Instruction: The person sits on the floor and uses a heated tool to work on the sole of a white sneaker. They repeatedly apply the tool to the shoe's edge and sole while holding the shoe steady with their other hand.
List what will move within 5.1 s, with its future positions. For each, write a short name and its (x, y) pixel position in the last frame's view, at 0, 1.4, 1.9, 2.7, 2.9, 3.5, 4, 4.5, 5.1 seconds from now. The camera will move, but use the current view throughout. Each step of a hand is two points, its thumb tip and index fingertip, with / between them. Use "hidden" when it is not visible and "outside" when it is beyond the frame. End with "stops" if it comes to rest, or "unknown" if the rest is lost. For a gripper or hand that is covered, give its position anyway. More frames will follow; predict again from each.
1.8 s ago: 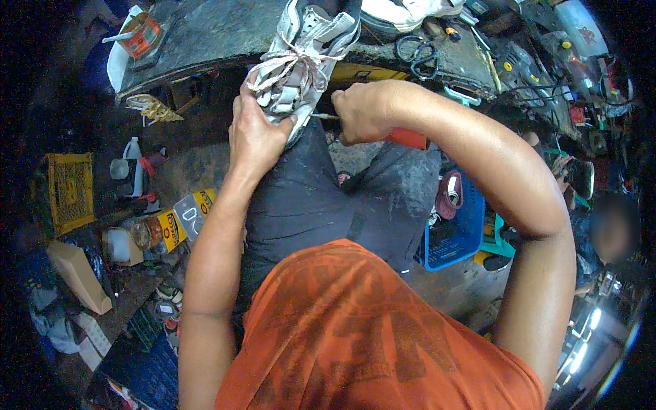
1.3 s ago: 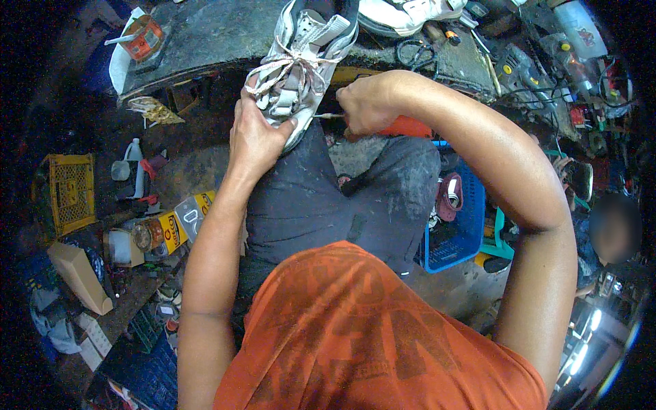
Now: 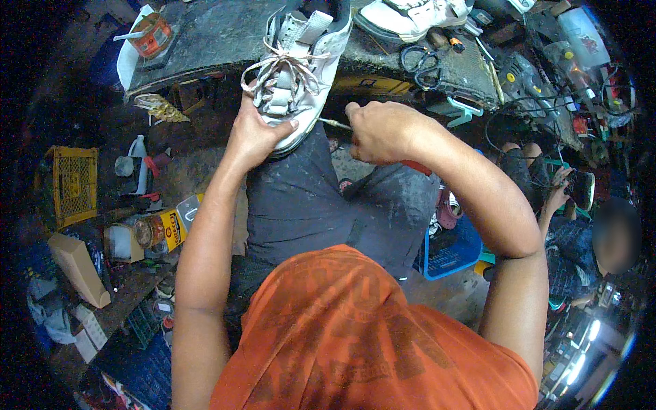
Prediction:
orange tool with metal tip: (398, 156) (400, 159) (399, 163) (405, 93) (405, 66) (391, 67) (389, 80) (388, 80) (382, 81)
right hand: (358, 146)/(363, 119) (352, 149)/(364, 121) (352, 154)/(360, 128) (374, 108)/(373, 104) (365, 86)/(366, 84) (354, 91)/(347, 86) (347, 103)/(342, 97) (344, 104)/(339, 98) (336, 107)/(334, 102)

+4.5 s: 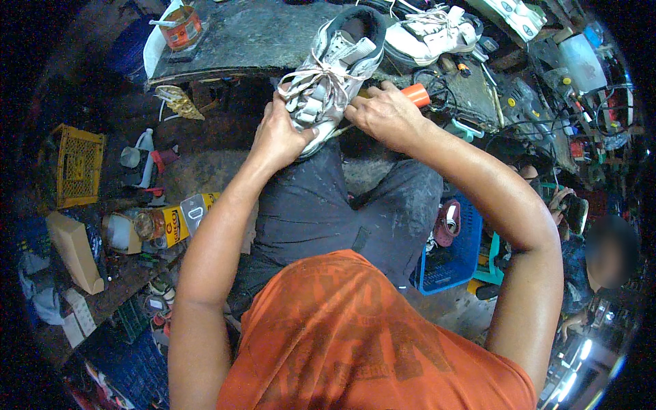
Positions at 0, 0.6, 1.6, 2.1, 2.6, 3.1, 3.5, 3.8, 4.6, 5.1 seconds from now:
white sneaker with tied laces: (330, 78) (329, 78) (330, 76) (325, 64) (312, 35) (322, 27) stops
orange tool with metal tip: (404, 100) (398, 101) (401, 122) (423, 244) (427, 243) (422, 247) (423, 274) (435, 310) (434, 332) (426, 328)
left hand: (314, 130)/(287, 89) (314, 128)/(286, 83) (312, 131)/(283, 86) (303, 111)/(286, 83) (279, 87)/(284, 86) (336, 69)/(341, 75) (397, 252)/(415, 233) (361, 302)/(365, 293) (311, 307)/(320, 299) (330, 309)/(328, 305)
right hand: (362, 119)/(358, 113) (355, 121)/(353, 116) (361, 139)/(354, 130) (419, 250)/(416, 228) (424, 264)/(427, 220) (415, 269)/(425, 222) (411, 297)/(418, 252) (430, 335)/(432, 288) (430, 357)/(432, 312) (423, 354)/(423, 312)

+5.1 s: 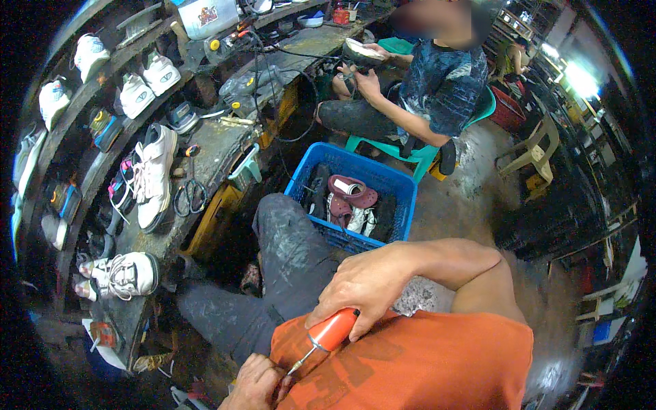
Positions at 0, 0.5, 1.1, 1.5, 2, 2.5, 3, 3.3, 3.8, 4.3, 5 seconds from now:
orange tool with metal tip: (330, 331) (333, 329) (342, 326) (317, 246) (290, 269) (277, 274) (245, 319) (235, 262) (229, 136) (212, 140) (213, 139)
left hand: (286, 378)/(276, 379) (293, 376)/(286, 377) (294, 379)/(289, 380) (241, 336)/(242, 339) (254, 288)/(263, 292) (244, 300)/(242, 291) (227, 338)/(222, 331) (228, 332)/(227, 327) (236, 331)/(234, 322) (240, 330)/(237, 323) (215, 321)/(213, 312)
right hand: (360, 344)/(310, 328) (364, 338)/(319, 327) (372, 334)/(324, 323) (324, 268)/(304, 245) (289, 263)/(280, 271) (276, 274)/(267, 280) (243, 311)/(235, 317) (237, 252)/(223, 254) (216, 133)/(219, 133) (201, 137)/(211, 127) (242, 186)/(247, 180)

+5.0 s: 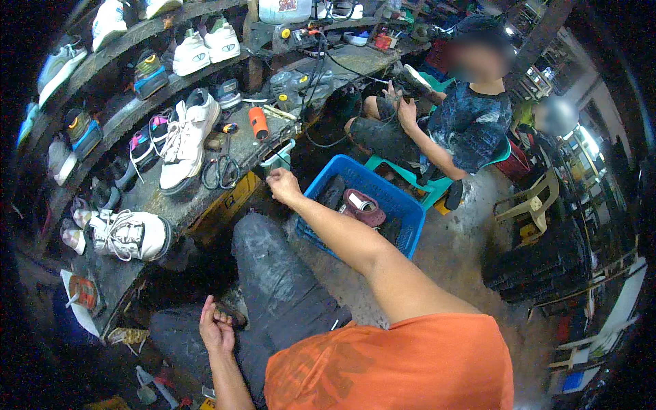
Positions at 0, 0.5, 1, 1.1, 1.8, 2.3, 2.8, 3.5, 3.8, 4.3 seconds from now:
white sneaker with tied laces: (127, 235) (127, 235) (127, 235) (127, 235) (127, 235) (127, 235) (127, 235) (219, 253) (288, 277) (268, 284)
left hand: (212, 306)/(209, 296) (227, 304)/(217, 292) (224, 305)/(222, 295) (232, 305)/(226, 294) (235, 294)/(231, 285) (215, 286)/(226, 304) (222, 279)/(229, 288) (179, 296)/(204, 277) (277, 319)/(268, 279) (246, 250)/(222, 226)
right hand: (266, 177)/(271, 173) (278, 169)/(291, 156) (280, 164)/(288, 157) (279, 160)/(288, 153) (275, 167)/(285, 157) (242, 227)/(247, 214) (185, 238)/(193, 209) (261, 210)/(260, 191) (292, 208)/(288, 190) (251, 231)/(245, 210)

